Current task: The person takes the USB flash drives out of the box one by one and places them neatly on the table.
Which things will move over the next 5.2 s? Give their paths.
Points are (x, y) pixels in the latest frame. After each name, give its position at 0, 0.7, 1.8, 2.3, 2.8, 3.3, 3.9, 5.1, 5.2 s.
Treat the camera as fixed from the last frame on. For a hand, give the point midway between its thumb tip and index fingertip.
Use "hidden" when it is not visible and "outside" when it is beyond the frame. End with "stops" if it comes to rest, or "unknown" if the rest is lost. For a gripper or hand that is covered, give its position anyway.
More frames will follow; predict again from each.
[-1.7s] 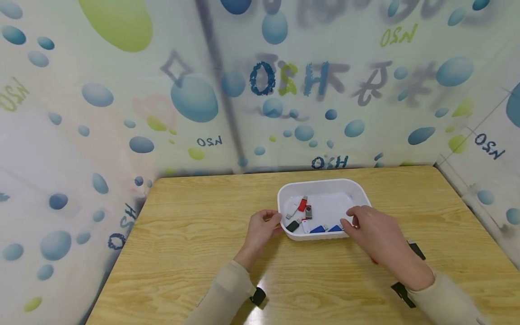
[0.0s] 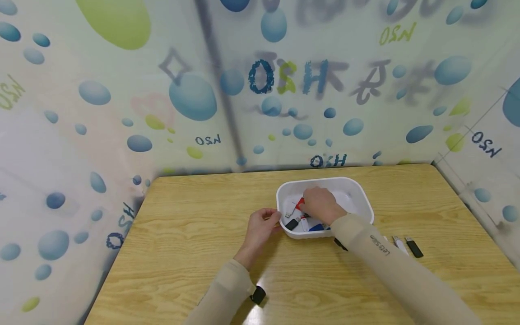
dark red swivel USB flash drive: hidden hidden (352, 195) (382, 199) (408, 204) (424, 210) (432, 233) (425, 241) (425, 241)
right hand: (300, 207) (303, 206) (342, 201) (371, 203) (395, 207) (413, 215) (426, 237) (419, 244) (419, 244)

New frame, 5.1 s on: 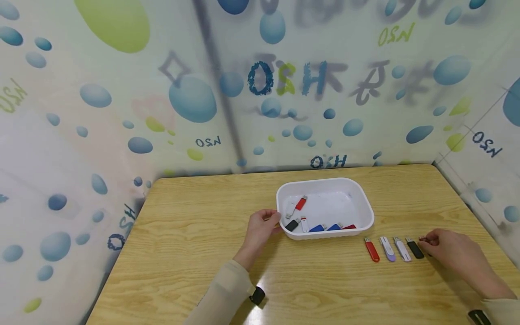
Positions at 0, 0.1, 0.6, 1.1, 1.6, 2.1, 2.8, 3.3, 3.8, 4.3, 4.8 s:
white USB flash drive with red tip: (305, 225) (305, 225) (305, 225) (305, 225) (305, 225) (305, 225) (305, 225) (304, 221) (304, 217) (303, 214) (315, 210)
right hand: (419, 244) (420, 245) (421, 244) (405, 222) (360, 215) (328, 217) (303, 222) (299, 223) (298, 223) (299, 220) (311, 214)

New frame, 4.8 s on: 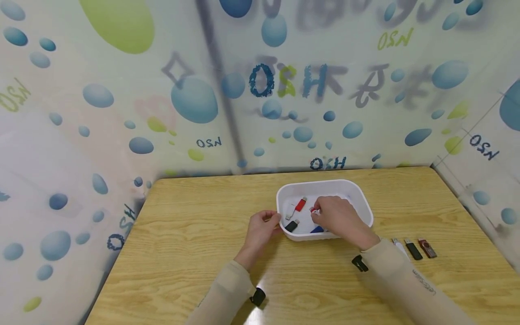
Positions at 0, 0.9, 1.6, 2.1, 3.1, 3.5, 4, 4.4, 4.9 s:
white USB flash drive with red tip: (315, 211) (354, 212) (404, 217) (428, 223) (442, 235) (439, 239) (437, 240) (437, 240) hidden
right hand: (311, 214) (349, 217) (396, 221) (422, 225) (440, 240) (439, 243) stops

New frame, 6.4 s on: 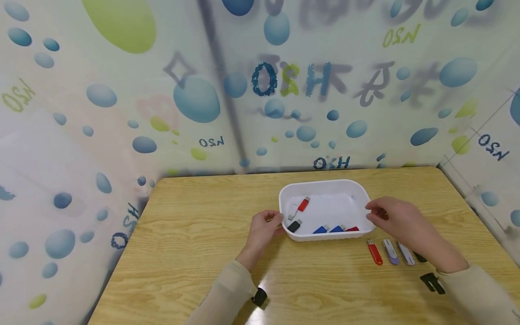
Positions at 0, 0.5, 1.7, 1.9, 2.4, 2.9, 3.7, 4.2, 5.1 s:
blue USB flash drive: (321, 230) (321, 230) (317, 226) (317, 221) (318, 220) (317, 223) (317, 216) (318, 214) (345, 206)
right hand: (363, 215) (325, 219) (311, 230) (311, 225) (317, 212) (315, 218) (315, 217) (316, 217) (338, 211)

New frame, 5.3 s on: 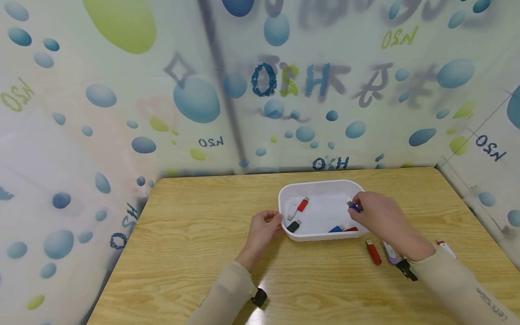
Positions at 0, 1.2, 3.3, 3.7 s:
blue USB flash drive: (355, 207) (443, 222) hidden (461, 251)
right hand: (348, 211) (439, 226) unknown

